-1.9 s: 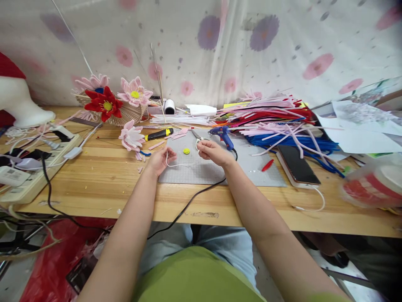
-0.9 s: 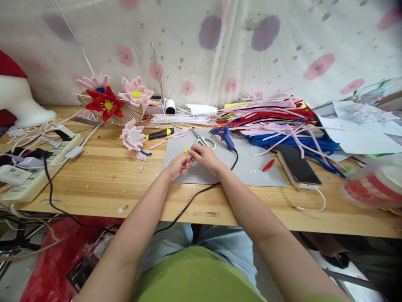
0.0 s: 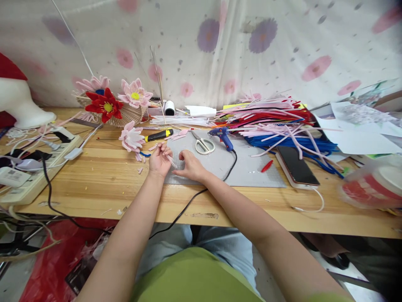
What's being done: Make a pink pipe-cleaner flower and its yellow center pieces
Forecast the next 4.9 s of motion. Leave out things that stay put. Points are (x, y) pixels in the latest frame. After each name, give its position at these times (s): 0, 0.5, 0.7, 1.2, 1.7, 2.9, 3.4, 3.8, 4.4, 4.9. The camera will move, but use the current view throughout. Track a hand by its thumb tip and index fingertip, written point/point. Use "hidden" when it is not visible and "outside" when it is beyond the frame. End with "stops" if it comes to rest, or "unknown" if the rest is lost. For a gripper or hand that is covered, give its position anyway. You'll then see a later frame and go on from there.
pale pink pipe cleaner: (172, 161) (175, 158) (175, 159) (181, 156) (182, 157) (185, 157) (185, 158) (185, 158) (176, 148) (169, 147)
left hand: (161, 144)/(160, 147) (160, 146)/(161, 148) (165, 146)/(167, 149) (183, 153)/(183, 160) (183, 162)/(182, 162) (190, 159)/(187, 162) (186, 154)/(188, 155) (188, 159)/(187, 159) (178, 150)/(177, 151) (172, 148)/(171, 149)
right hand: (174, 172)/(178, 160) (182, 158)/(185, 158) (184, 156)/(185, 157) (182, 156)/(183, 159) (183, 155)/(183, 157) (183, 154)/(184, 156) (186, 150)/(189, 152) (185, 150)/(187, 153) (202, 145)/(201, 142) (197, 145)/(196, 149)

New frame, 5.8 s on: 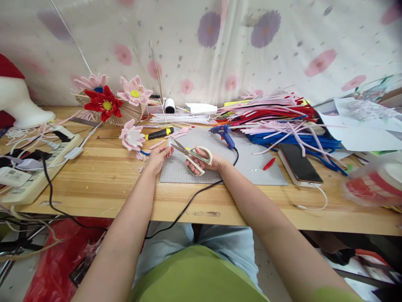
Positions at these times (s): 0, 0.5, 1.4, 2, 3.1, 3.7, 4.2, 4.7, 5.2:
white-handled scissors: (192, 155) (191, 155) (202, 141) (192, 153) (191, 153) (205, 142) (206, 143) (210, 144) (210, 144)
pale pink pipe cleaner: (169, 144) (170, 145) (175, 146) (163, 143) (171, 142) (166, 144) (175, 147) (185, 152) (187, 152)
left hand: (173, 148)/(173, 149) (177, 150)/(177, 152) (178, 149)/(176, 150) (162, 141)/(162, 142) (172, 140)/(170, 143) (166, 141)/(166, 142) (177, 147)/(178, 147) (191, 154)/(189, 155) (191, 154)/(188, 157)
right hand: (194, 145)/(187, 165) (193, 147)/(186, 164) (202, 139)/(201, 146) (190, 161)/(196, 153) (195, 141)/(183, 156) (203, 132)/(199, 146) (207, 148)/(211, 142) (185, 152)/(183, 152) (186, 151)/(187, 152)

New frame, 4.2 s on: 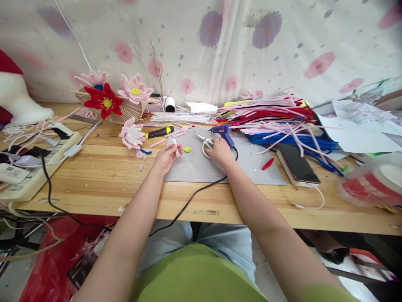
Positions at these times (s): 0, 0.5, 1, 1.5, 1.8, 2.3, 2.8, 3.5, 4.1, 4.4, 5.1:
white-handled scissors: (206, 143) (210, 143) (210, 143) (207, 145) (206, 145) (205, 139) (200, 155) (197, 156) (198, 155) (197, 154) (206, 140)
pale pink pipe cleaner: (175, 146) (185, 151) (187, 151) (185, 149) (180, 148) (172, 144) (170, 145) (170, 144) (176, 146) stops
left hand: (177, 146)/(178, 146) (191, 153)/(189, 153) (191, 153)/(188, 156) (185, 151)/(186, 153) (182, 149)/(182, 152) (174, 148)/(174, 150) (172, 147)/(172, 151) (174, 147)/(174, 150) stops
right hand: (206, 147)/(211, 141) (184, 151)/(182, 151) (186, 150)/(187, 151) (212, 145)/(214, 142) (208, 147)/(213, 145) (205, 139)/(203, 143) (204, 140)/(193, 161) (200, 142)/(192, 164) (201, 142)/(190, 163) (200, 142)/(192, 161) (202, 144)/(207, 147)

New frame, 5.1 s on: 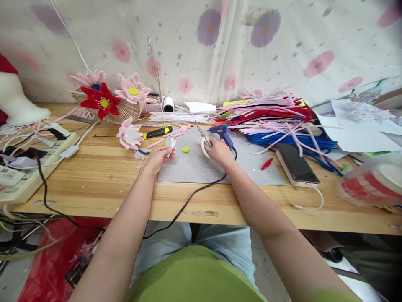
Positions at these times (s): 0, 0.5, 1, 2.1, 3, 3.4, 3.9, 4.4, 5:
white-handled scissors: (205, 140) (209, 147) stops
pale pink pipe cleaner: (173, 145) (180, 146) (183, 150) (183, 150) (181, 151) (181, 156) stops
left hand: (173, 148)/(174, 150) (181, 149)/(182, 151) (181, 150)/(183, 154) (183, 154)/(185, 153) (181, 152)/(182, 151) (176, 145)/(184, 152) (180, 155)/(184, 155) (183, 157)/(185, 153) (183, 155)/(183, 148)
right hand: (201, 144)/(206, 147) (189, 145)/(189, 149) (181, 147)/(180, 151) (181, 147)/(181, 151) (178, 149)/(180, 153) (183, 150)/(180, 151) (182, 154)/(181, 156) (184, 153)/(179, 149) (183, 153)/(181, 150)

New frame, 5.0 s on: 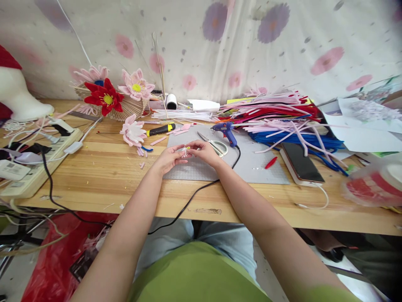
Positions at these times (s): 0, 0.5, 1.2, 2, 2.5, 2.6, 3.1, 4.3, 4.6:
right hand: (187, 151)/(185, 147) (197, 137)/(194, 139) (188, 148)/(184, 145) (187, 149)/(182, 147) (187, 151)/(183, 146) (188, 151)/(183, 148) (187, 153)/(183, 152) (187, 145)/(187, 146) (187, 144)/(188, 146)

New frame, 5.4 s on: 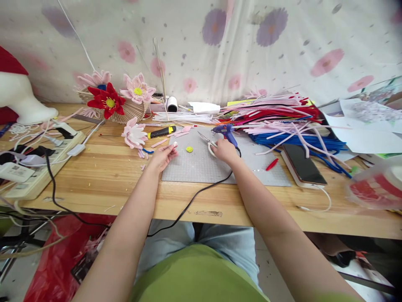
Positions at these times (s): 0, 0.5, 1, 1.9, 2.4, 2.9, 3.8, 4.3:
white-handled scissors: (209, 143) (196, 148) (193, 146) (192, 154) (192, 154) (192, 154) (194, 152) (205, 143)
pale pink pipe cleaner: (174, 145) (168, 142) (167, 141) (168, 142) (169, 142) (172, 144) (176, 145) (177, 146)
left hand: (173, 145)/(176, 145) (166, 143)/(168, 142) (165, 142)/(167, 141) (165, 143)/(167, 142) (169, 144)/(170, 143) (173, 145)/(174, 147) (180, 146)/(179, 149) (179, 146)/(179, 148)
right hand: (211, 146)/(215, 144) (193, 147)/(193, 151) (190, 145)/(189, 152) (193, 143)/(187, 164) (194, 143)/(187, 163) (193, 143)/(188, 163) (193, 143)/(191, 159) (203, 147)/(207, 149)

